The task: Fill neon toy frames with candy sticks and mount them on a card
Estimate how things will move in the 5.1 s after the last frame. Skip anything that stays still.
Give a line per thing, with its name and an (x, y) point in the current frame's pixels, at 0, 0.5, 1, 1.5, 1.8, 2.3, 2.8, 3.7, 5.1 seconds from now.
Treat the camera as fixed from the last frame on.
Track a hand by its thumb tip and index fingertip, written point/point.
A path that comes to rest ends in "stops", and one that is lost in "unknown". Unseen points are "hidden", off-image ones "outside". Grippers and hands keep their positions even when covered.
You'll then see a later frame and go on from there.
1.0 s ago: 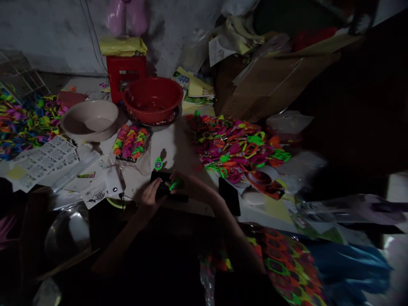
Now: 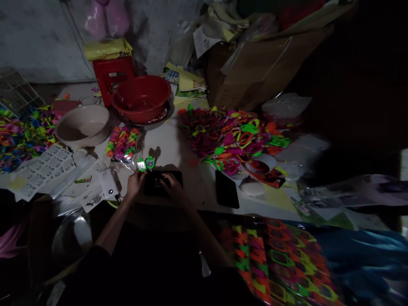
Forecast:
right hand: (162, 181)/(160, 175) (162, 181)/(160, 175) (162, 181)/(159, 176) (162, 181)/(160, 176) (162, 181)/(159, 176) (156, 168)/(155, 159) (149, 168)/(146, 160) (198, 161)/(195, 153) (151, 174)/(151, 171)

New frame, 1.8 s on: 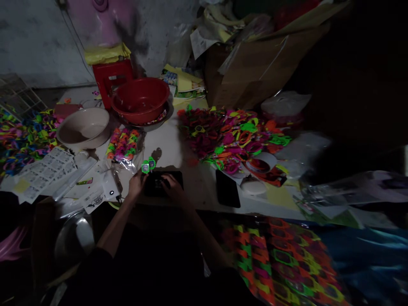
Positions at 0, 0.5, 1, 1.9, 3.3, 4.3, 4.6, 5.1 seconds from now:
magenta toy watch: hidden hidden hidden hidden hidden (170, 163) (164, 163) (159, 165)
right hand: (162, 182)/(159, 177) (156, 169)/(155, 159) (150, 168)/(146, 161) (198, 161)/(195, 153) (151, 175)/(151, 171) (162, 167)/(164, 169) (156, 172)/(158, 171) (153, 172)/(153, 171)

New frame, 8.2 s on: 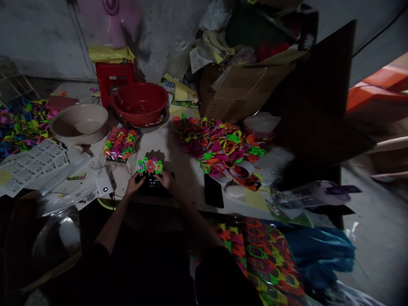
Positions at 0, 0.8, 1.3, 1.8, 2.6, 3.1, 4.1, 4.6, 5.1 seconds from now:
green toy watch: hidden hidden hidden hidden (176, 162) (166, 164) (165, 163) (162, 164) (161, 162)
right hand: (153, 174)/(153, 175) (150, 171)/(153, 154) (149, 170)/(152, 158) (182, 157)/(183, 154) (169, 165)/(169, 167) (159, 171)/(159, 172) (158, 171)/(159, 171) (157, 168)/(157, 167) (175, 164)/(173, 162)

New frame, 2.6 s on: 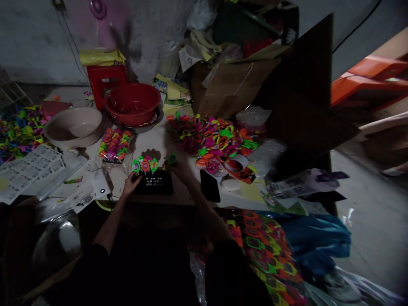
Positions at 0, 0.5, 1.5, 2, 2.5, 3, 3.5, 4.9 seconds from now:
green toy watch: (171, 160) (162, 162) (161, 162) (157, 163) stops
orange toy watch: hidden hidden hidden hidden hidden (195, 164) (172, 164) (162, 167)
right hand: (165, 163)/(165, 166) (155, 170)/(155, 171) (154, 170)/(155, 170) (153, 167)/(153, 166) (171, 162)/(169, 160) (193, 164)/(196, 160) (163, 167)/(166, 167) (164, 172)/(162, 169)

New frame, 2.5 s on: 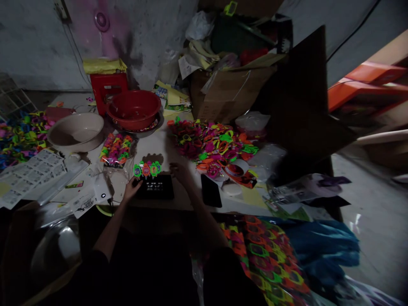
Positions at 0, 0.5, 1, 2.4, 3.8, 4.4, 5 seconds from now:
orange toy watch: hidden (196, 169) (172, 169) (162, 172) stops
magenta toy watch: hidden hidden hidden hidden (186, 167) (170, 167) (167, 168)
right hand: (171, 167)/(170, 165) (193, 169)/(197, 165) (164, 172)/(167, 172) (165, 177)/(163, 173) (182, 168)/(183, 167) (167, 175)/(165, 172) (166, 175)/(163, 170)

